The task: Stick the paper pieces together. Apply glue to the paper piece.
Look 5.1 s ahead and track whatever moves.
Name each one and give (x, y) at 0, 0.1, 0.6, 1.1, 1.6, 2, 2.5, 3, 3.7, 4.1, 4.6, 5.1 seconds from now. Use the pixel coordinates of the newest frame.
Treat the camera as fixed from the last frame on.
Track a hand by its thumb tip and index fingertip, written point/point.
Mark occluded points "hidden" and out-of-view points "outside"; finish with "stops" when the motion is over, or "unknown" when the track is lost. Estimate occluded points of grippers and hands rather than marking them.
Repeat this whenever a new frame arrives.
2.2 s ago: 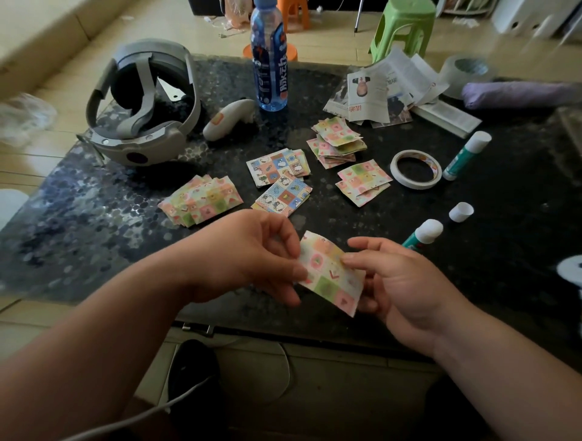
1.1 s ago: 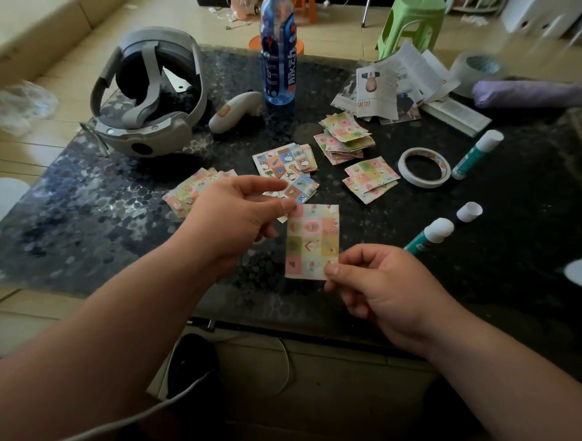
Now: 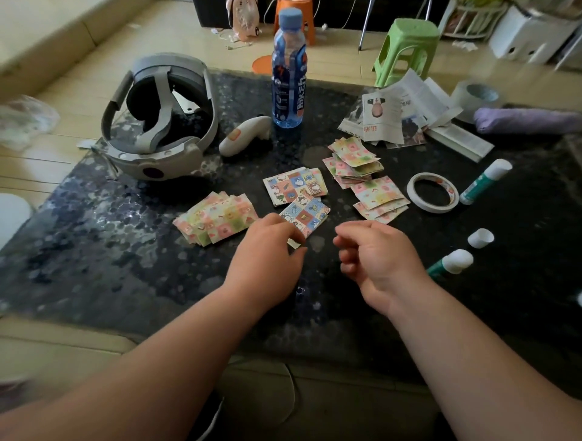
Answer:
creased white-backed paper piece: hidden hidden hidden hidden hidden hidden (277, 206) (312, 252) (287, 270) stops
white-backed paper piece with torn corner: hidden hidden hidden hidden hidden hidden (279, 206) (338, 250) (356, 285) (347, 313) (356, 296) (360, 299)
uncapped green and white glue stick: (447, 266) (447, 266) (447, 266) (447, 266) (447, 266) (447, 266) (447, 266) (447, 266) (447, 266) (447, 266) (447, 266) (439, 297)
left hand: (303, 243)/(301, 239) (304, 238)/(300, 230) (312, 223)/(296, 203) (245, 220)/(229, 195) (249, 219)/(233, 203) (236, 206)/(236, 215) (260, 192)/(259, 200) (306, 242)/(313, 252) (328, 248)/(321, 259) (340, 290)/(335, 277) (346, 274)/(330, 275) (411, 278)/(399, 274)
right hand: (337, 230)/(337, 229) (335, 235)/(334, 238) (330, 265)/(332, 271) (323, 265)/(327, 270) (309, 263)/(311, 268) (310, 262)/(312, 267) (313, 250)/(315, 253) (353, 245)/(357, 260) (367, 278)/(377, 286) (374, 309)/(386, 325) (423, 293)/(450, 282) (417, 284)/(411, 292)

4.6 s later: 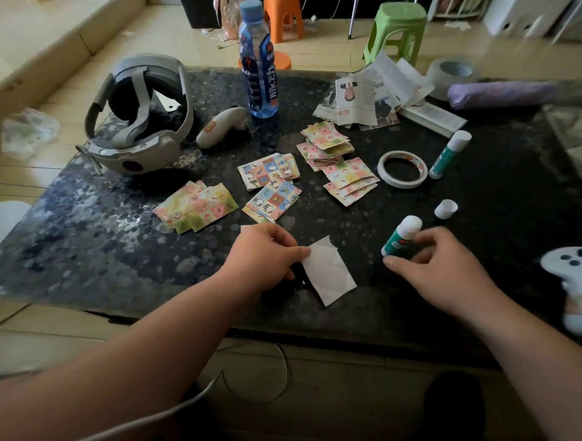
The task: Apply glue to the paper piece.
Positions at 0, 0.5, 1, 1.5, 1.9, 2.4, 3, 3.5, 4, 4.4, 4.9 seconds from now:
uncapped green and white glue stick: (400, 237) (379, 256) (372, 236) (408, 213) (358, 220) (321, 230) (323, 232) (324, 233) (327, 233) (332, 231) (338, 229)
left hand: (308, 247)/(294, 248) (350, 239)/(345, 238) (360, 238)/(353, 236) (363, 293)/(357, 275) (366, 333)/(342, 277) (353, 333)/(348, 272) (355, 339)/(348, 275) stops
right hand: (381, 260)/(409, 249) (359, 246)/(357, 255) (393, 246)/(367, 246) (387, 204)/(389, 223) (337, 224)/(348, 230) (307, 241)/(319, 241) (305, 244)/(317, 242) (308, 245)/(319, 244) (311, 245)/(321, 242) (314, 244)/(326, 240) (320, 240)/(332, 238)

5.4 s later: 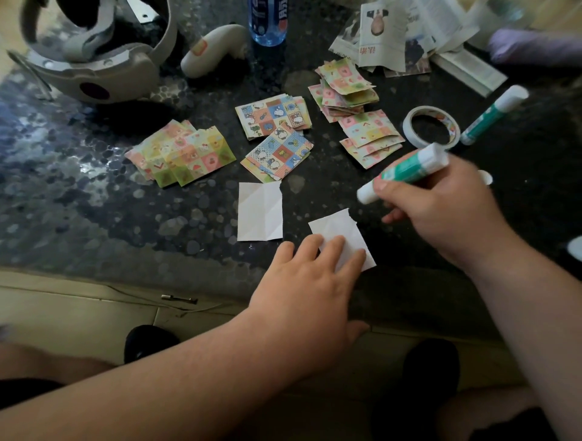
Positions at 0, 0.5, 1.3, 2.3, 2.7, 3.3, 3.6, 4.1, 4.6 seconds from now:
uncapped green and white glue stick: (403, 173) (371, 200) (377, 203) (386, 194) (377, 208) (378, 216) (381, 215) (388, 227) (391, 239)
left hand: (373, 317)/(365, 243) (376, 318)/(364, 245) (370, 315)/(363, 242) (370, 316)/(367, 241) (369, 316)/(368, 242) (366, 322)/(369, 245) (364, 321)/(368, 246) (366, 317)/(365, 250) (372, 297)/(362, 252)
right hand: (377, 178)/(385, 176) (349, 210)/(362, 208) (356, 213)/(367, 214) (361, 204)/(371, 202) (358, 219)/(366, 214) (356, 230)/(365, 224) (357, 230)/(365, 223) (364, 244)/(372, 239) (370, 259)/(378, 250)

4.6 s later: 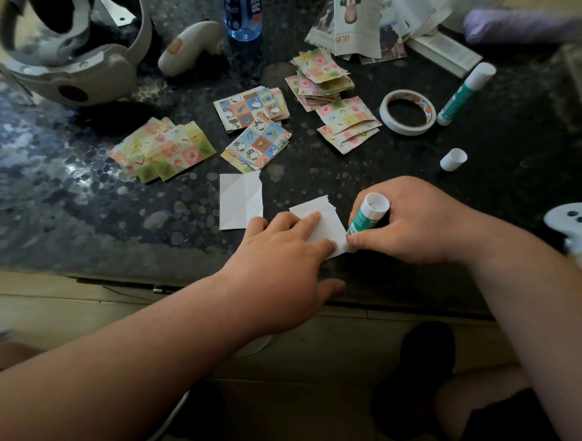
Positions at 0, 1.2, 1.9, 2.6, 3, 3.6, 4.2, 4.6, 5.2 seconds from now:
white-backed paper piece with torn corner: (321, 228) (326, 232) (327, 193) (313, 226) (320, 223) (324, 237) (327, 242) (324, 248) (324, 248)
uncapped green and white glue stick: (366, 217) (412, 172) (422, 153) (357, 182) (349, 188) (340, 196) (368, 176) (352, 201) (346, 206)
left hand: (349, 274)/(341, 233) (322, 213)/(311, 189) (318, 196)/(311, 187) (300, 243)/(303, 199) (312, 262)/(317, 241) (323, 267)/(325, 243) (328, 254)/(325, 244) (314, 254)/(328, 235) (311, 255)/(326, 235)
right hand: (347, 238)/(354, 229) (397, 186)/(382, 158) (372, 178)/(397, 124) (341, 218)/(337, 163) (341, 223)/(329, 171) (337, 236)/(315, 183) (343, 169)/(354, 176) (335, 211)/(348, 205) (329, 217)/(341, 212)

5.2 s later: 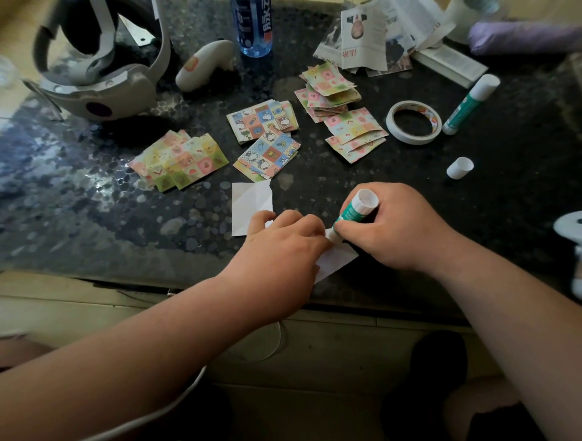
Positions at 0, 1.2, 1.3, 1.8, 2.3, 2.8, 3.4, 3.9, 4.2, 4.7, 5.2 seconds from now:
white-backed paper piece with torn corner: (332, 256) (332, 256) (332, 256) (332, 256) (332, 256) (328, 254) (329, 260) (334, 228) (328, 254) (323, 261) (320, 261)
uncapped green and white glue stick: (353, 214) (363, 212) (362, 215) (371, 206) (362, 216) (379, 210) (372, 213) (375, 197) (352, 217) (381, 190) (361, 240)
left hand: (319, 261)/(334, 242) (321, 261)/(333, 243) (322, 260)/(335, 243) (322, 260)/(337, 239) (324, 259)/(338, 237) (319, 256)/(315, 200) (320, 248)/(325, 211) (328, 230)/(316, 198) (319, 238)/(301, 187) (314, 250)/(320, 227) (324, 262)/(323, 240)
right hand: (337, 224)/(348, 219) (347, 222)/(359, 220) (344, 229)/(355, 227) (348, 214)/(361, 214) (339, 231)/(349, 227) (366, 226)/(352, 199) (349, 241)/(348, 203) (342, 228)/(360, 180) (339, 249)/(336, 203) (356, 185)/(357, 185) (341, 253)/(348, 244)

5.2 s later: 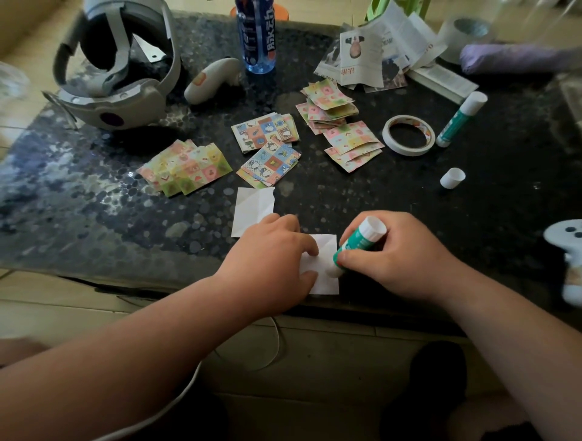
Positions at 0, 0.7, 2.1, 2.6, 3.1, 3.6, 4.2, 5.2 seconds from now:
uncapped green and white glue stick: (357, 244) (352, 262) (355, 239) (355, 237) (404, 170) (340, 224) (339, 223) (340, 235)
left hand: (321, 265)/(321, 245) (322, 263)/(322, 241) (329, 275)/(322, 241) (329, 275)/(322, 241) (327, 272)/(323, 242) (305, 262)/(310, 235) stops
right hand: (338, 256)/(345, 247) (333, 278)/(340, 269) (334, 246)/(344, 243) (334, 244)/(343, 239) (378, 170)/(386, 169) (322, 232)/(333, 228) (320, 232)/(331, 229) (319, 245)/(331, 240)

